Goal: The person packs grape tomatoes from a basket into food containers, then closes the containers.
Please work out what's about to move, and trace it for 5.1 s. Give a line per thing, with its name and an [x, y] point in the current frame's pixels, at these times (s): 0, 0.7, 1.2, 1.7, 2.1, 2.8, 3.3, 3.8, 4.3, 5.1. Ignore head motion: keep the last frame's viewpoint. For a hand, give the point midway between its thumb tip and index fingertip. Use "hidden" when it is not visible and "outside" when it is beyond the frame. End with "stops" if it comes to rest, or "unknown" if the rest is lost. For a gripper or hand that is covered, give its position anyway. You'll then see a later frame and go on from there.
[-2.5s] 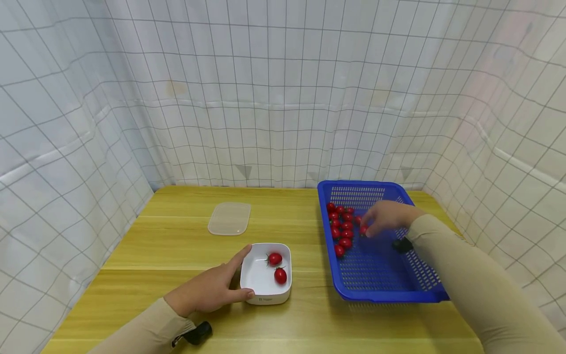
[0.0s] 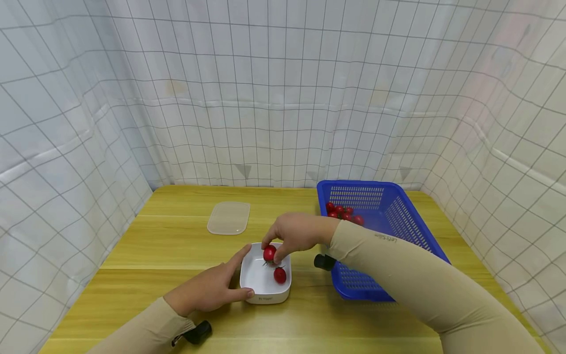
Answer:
red grape tomato: [270, 253] [267, 255] [265, 257] [263, 260] [250, 274] stops
right hand: [260, 257] [258, 257] [256, 259] [252, 261] [253, 256] [335, 209] [351, 216] [350, 220] stops

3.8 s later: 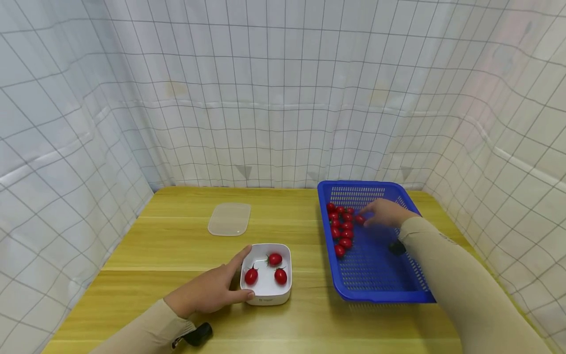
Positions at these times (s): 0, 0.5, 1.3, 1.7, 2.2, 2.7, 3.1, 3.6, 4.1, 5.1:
red grape tomato: [359, 220] [359, 220] [359, 220] [359, 220] [359, 220] [359, 220] [359, 221] [359, 221] [361, 219] [352, 199]
right hand: [352, 221] [350, 220] [350, 222] [349, 222] [350, 223] [350, 223] [350, 223] [351, 223] [352, 222] [343, 201]

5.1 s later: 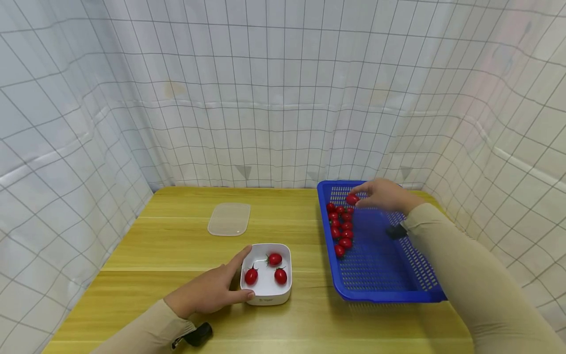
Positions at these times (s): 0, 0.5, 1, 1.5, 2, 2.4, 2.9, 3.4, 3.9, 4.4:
red grape tomato: [352, 199] [318, 212] [287, 243] [272, 253] [265, 262] [264, 265] [271, 291] stops
right hand: [343, 201] [309, 214] [278, 244] [264, 253] [256, 263] [255, 265] [254, 263] [289, 209] [337, 199] [342, 210]

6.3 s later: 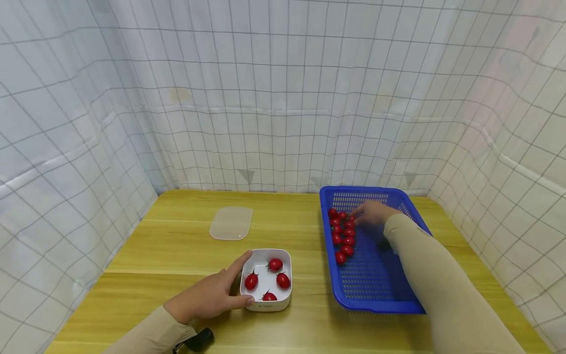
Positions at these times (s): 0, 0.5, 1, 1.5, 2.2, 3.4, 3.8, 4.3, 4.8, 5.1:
red grape tomato: [350, 217] [350, 217] [350, 217] [351, 217] [355, 215] [293, 231] [278, 256] [271, 272] stops
right hand: [343, 221] [342, 221] [343, 221] [343, 221] [346, 218] [284, 235] [269, 259] [264, 276] stops

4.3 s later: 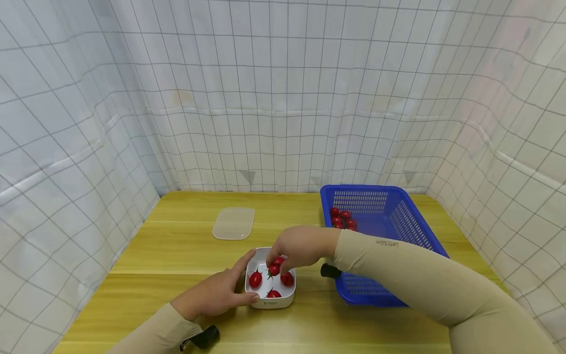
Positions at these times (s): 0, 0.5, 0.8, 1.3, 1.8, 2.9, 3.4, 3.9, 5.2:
red grape tomato: [274, 269] [272, 273] [272, 272] [272, 273] [270, 285] stops
right hand: [266, 273] [266, 276] [265, 275] [264, 276] [263, 276] [329, 222] [334, 250] [333, 257] [334, 258]

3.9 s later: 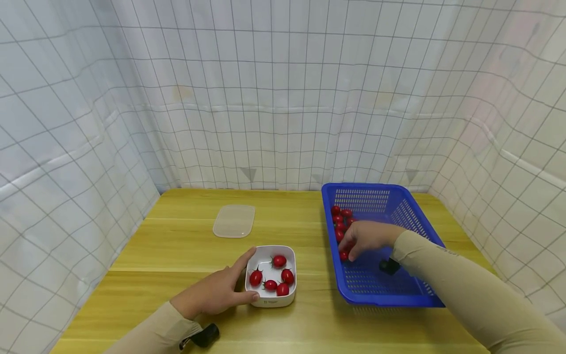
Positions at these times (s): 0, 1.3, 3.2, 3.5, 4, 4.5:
red grape tomato: [344, 255] [345, 256] [346, 253] [348, 246] [350, 234] [328, 230]
right hand: [334, 256] [335, 257] [336, 256] [338, 248] [340, 235] [318, 234]

